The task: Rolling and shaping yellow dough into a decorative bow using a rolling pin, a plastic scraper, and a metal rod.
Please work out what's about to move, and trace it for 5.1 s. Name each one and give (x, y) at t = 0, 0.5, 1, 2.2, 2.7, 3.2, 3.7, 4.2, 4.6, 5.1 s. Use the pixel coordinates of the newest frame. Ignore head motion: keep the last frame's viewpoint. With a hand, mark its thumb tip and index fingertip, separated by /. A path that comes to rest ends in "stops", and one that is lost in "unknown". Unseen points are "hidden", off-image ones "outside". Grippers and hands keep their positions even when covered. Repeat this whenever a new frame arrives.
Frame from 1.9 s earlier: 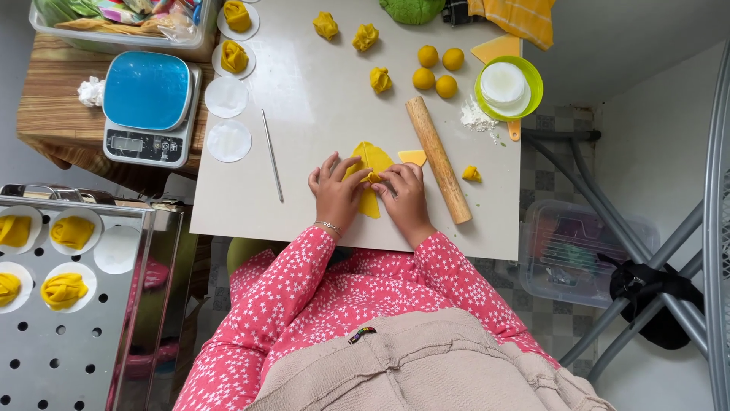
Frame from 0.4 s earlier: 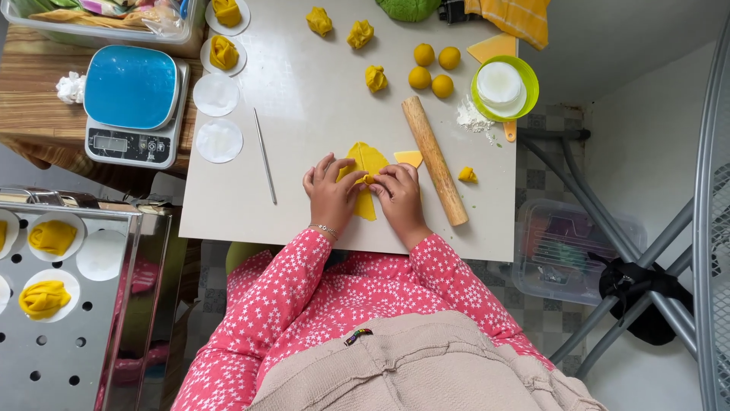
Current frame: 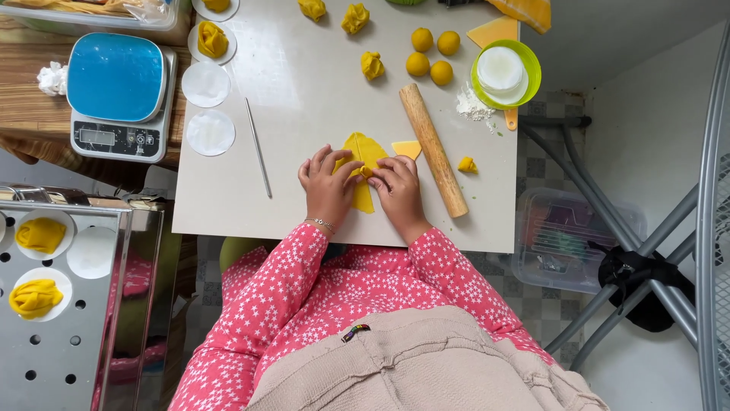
right hand: (369, 176)/(373, 169) (373, 174)/(375, 170) (362, 179)/(370, 166) (367, 176)/(372, 168) (368, 173)/(371, 169) (375, 170)/(376, 167) (372, 174)/(374, 171) (368, 175)/(372, 167) (368, 174)/(372, 168) (380, 166)/(382, 167)

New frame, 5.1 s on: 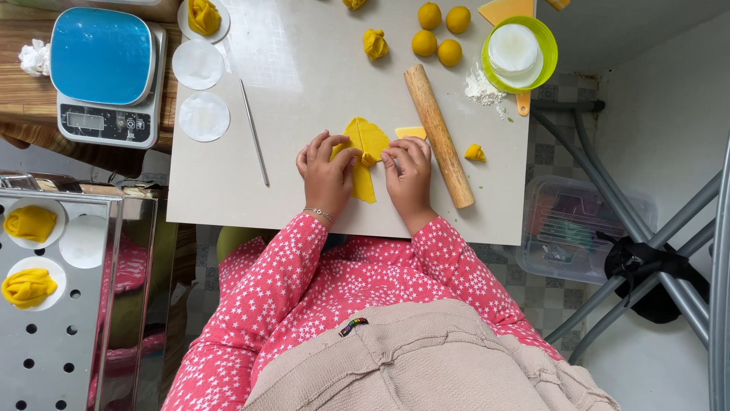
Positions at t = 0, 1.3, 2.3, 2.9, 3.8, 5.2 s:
orange plastic scraper: (412, 134) (412, 134) (423, 117) stops
wooden rolling pin: (439, 136) (439, 136) (451, 128) stops
left hand: (353, 158)/(357, 156) (363, 163)/(359, 159) (352, 157)/(353, 128) (344, 159)/(349, 135) (358, 123)/(362, 112) (363, 126)/(365, 127)
right hand: (383, 153)/(385, 154) (409, 151)/(405, 140) (416, 151)/(413, 122) (398, 133)/(394, 118) (375, 124)/(365, 118) (382, 134)/(383, 134)

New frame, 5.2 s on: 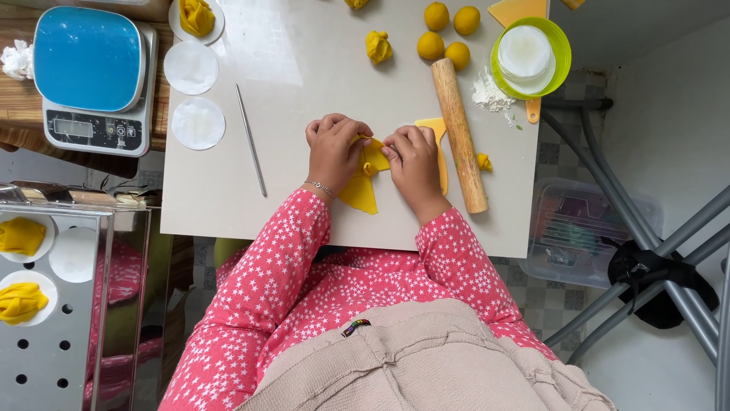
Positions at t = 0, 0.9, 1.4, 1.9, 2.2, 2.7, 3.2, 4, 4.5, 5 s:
left hand: (365, 135)/(367, 136) (365, 137)/(368, 137) (367, 138)/(367, 132) (370, 142)/(381, 137) (370, 142)/(381, 135) (373, 142)/(383, 132) (373, 140)/(381, 126) (311, 163)/(325, 153) (329, 198)/(334, 188) (332, 200)/(336, 192)
right hand: (385, 145)/(386, 144) (383, 160)/(385, 152) (394, 164)/(397, 153) (394, 167)/(394, 160) (394, 167)/(396, 159) (396, 166)/(396, 160) (397, 161)/(394, 149) (386, 176)/(390, 169) (370, 217)/(370, 209) (366, 218)/(367, 205)

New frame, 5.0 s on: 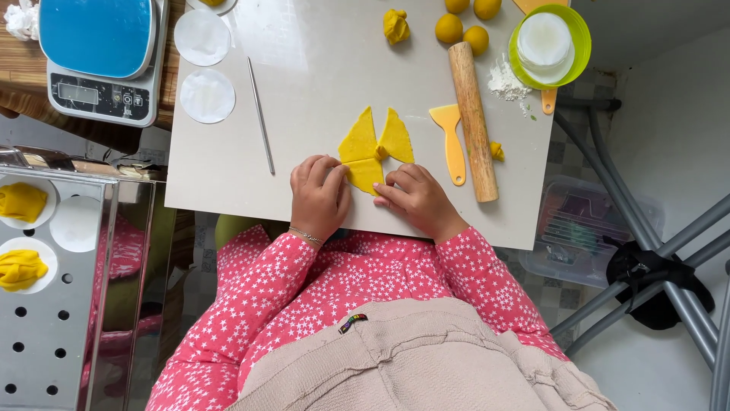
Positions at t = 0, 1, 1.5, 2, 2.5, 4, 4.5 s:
flat yellow dough wedge: (364, 174) (364, 174) (364, 174) (367, 169) (370, 168) (381, 169) (388, 169)
left hand: (342, 181)/(347, 173) (342, 182)/(345, 173) (346, 184)/(349, 176) (353, 181)/(357, 177) (361, 176)/(361, 171) (361, 175)/(362, 178) (372, 180)/(378, 180)
right hand: (376, 200)/(377, 187) (374, 196)/(379, 190) (372, 195)/(378, 186) (377, 186)/(380, 179) (379, 183)/(381, 177) (402, 177)/(401, 173) (409, 175)/(408, 172)

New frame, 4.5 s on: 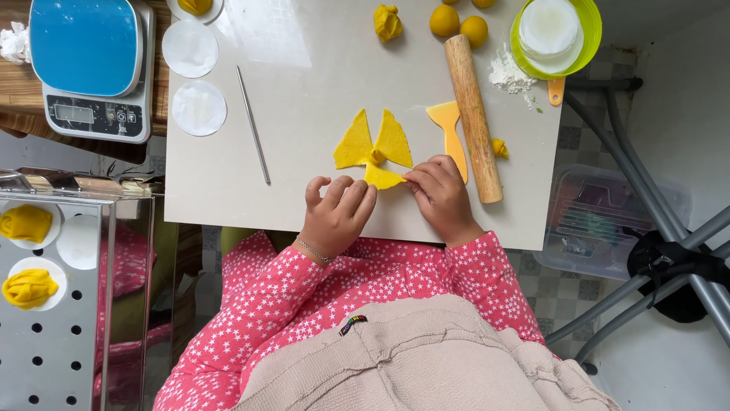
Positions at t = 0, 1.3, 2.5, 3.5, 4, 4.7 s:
orange plastic scraper: (449, 135) (449, 135) (427, 139) (369, 157) (363, 167) (365, 169)
left hand: (366, 188)/(372, 189) (353, 226)/(358, 207) (354, 218)/(361, 190) stops
right hand: (406, 180)/(405, 177) (423, 162)/(428, 143) (433, 155)/(437, 147) (377, 145)/(380, 149) (373, 158)/(371, 162) (375, 160)/(372, 163)

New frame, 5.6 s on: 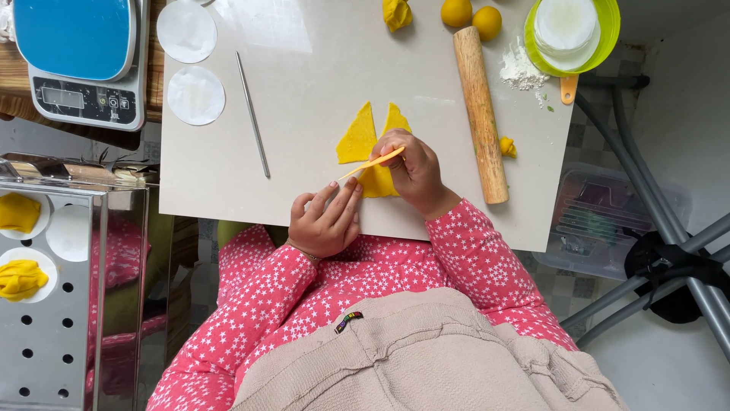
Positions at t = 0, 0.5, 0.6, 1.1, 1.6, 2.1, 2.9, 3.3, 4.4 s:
orange plastic scraper: (373, 163) (375, 160) (376, 159) (393, 139) (435, 115) (433, 121) (435, 108) stops
thin metal rod: (252, 114) (252, 114) (252, 114) (252, 114) (252, 114) (252, 114) (253, 117) (263, 116) (302, 122)
left hand: (352, 217)/(362, 189) (352, 217)/(362, 188) (352, 217)/(362, 188) (352, 217)/(362, 188) (352, 216)/(360, 186) (353, 213)/(360, 183) (278, 155)/(252, 157) (265, 155)/(261, 160) (306, 167)/(300, 175)
right hand: (385, 155)/(381, 159) (388, 152)/(385, 154) (390, 151)/(388, 153) (414, 137)/(412, 135) (445, 126)/(448, 131) (430, 143)/(437, 132) (437, 129)/(436, 132) stops

